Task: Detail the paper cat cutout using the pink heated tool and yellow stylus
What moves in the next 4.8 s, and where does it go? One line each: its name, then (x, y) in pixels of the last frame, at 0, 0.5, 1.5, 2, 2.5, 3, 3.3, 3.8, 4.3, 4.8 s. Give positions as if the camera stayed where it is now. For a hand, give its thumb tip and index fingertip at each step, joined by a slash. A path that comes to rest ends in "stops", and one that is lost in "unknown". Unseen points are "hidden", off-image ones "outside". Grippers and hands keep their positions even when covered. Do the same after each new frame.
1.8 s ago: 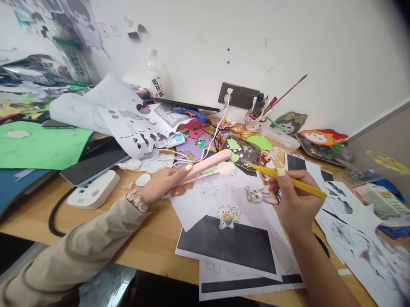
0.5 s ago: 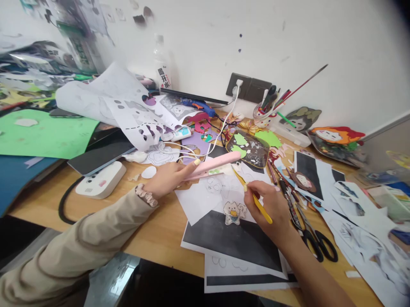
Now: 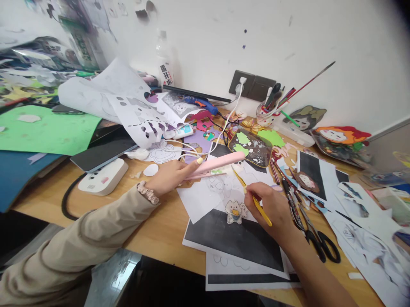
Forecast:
yellow tweezer-like stylus: (252, 197) (249, 200) (250, 204) (244, 205) (244, 205) (243, 206) (242, 207) (238, 208) (220, 226) (218, 227)
left hand: (200, 161)/(185, 183) (200, 162)/(184, 183) (200, 162)/(184, 182) (202, 163)/(184, 183) (202, 164)/(186, 184) (203, 164)/(186, 185) (203, 165)/(187, 185) (202, 165)/(187, 185) (200, 162)/(187, 187) (201, 166)/(191, 194)
right hand: (248, 193)/(245, 191) (246, 195)/(243, 193) (245, 197)/(243, 198) (239, 200)/(235, 199) (239, 199)/(236, 201) (236, 199)/(235, 203) (235, 200)/(232, 201) (234, 203)/(231, 201) (219, 224)/(212, 226) (215, 225)/(212, 230)

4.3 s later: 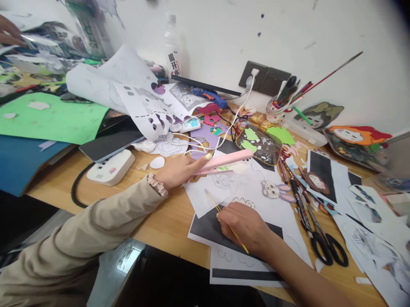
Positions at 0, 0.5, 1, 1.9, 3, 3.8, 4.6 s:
yellow tweezer-like stylus: (227, 223) (225, 223) (225, 226) (227, 240) (238, 244) (316, 218) (301, 205)
right hand: (225, 220)/(219, 222) (222, 221)/(218, 226) (224, 225)/(220, 227) (226, 249)/(216, 245) (236, 243)/(227, 241) (304, 210)/(305, 210) (287, 195)/(297, 189)

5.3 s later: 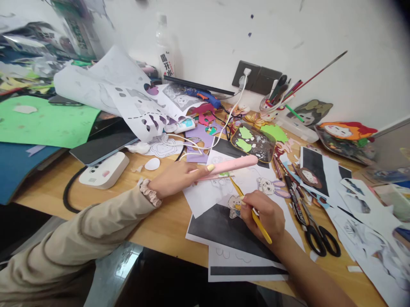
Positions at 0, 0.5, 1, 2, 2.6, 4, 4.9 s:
yellow tweezer-like stylus: (251, 211) (250, 211) (244, 214) (238, 224) (228, 227) (240, 228) (242, 226)
right hand: (246, 203)/(242, 202) (245, 204)/(241, 205) (239, 208)/(234, 208) (233, 221)/(226, 220) (223, 225)/(220, 228) (234, 220)/(227, 220) (237, 217)/(229, 218)

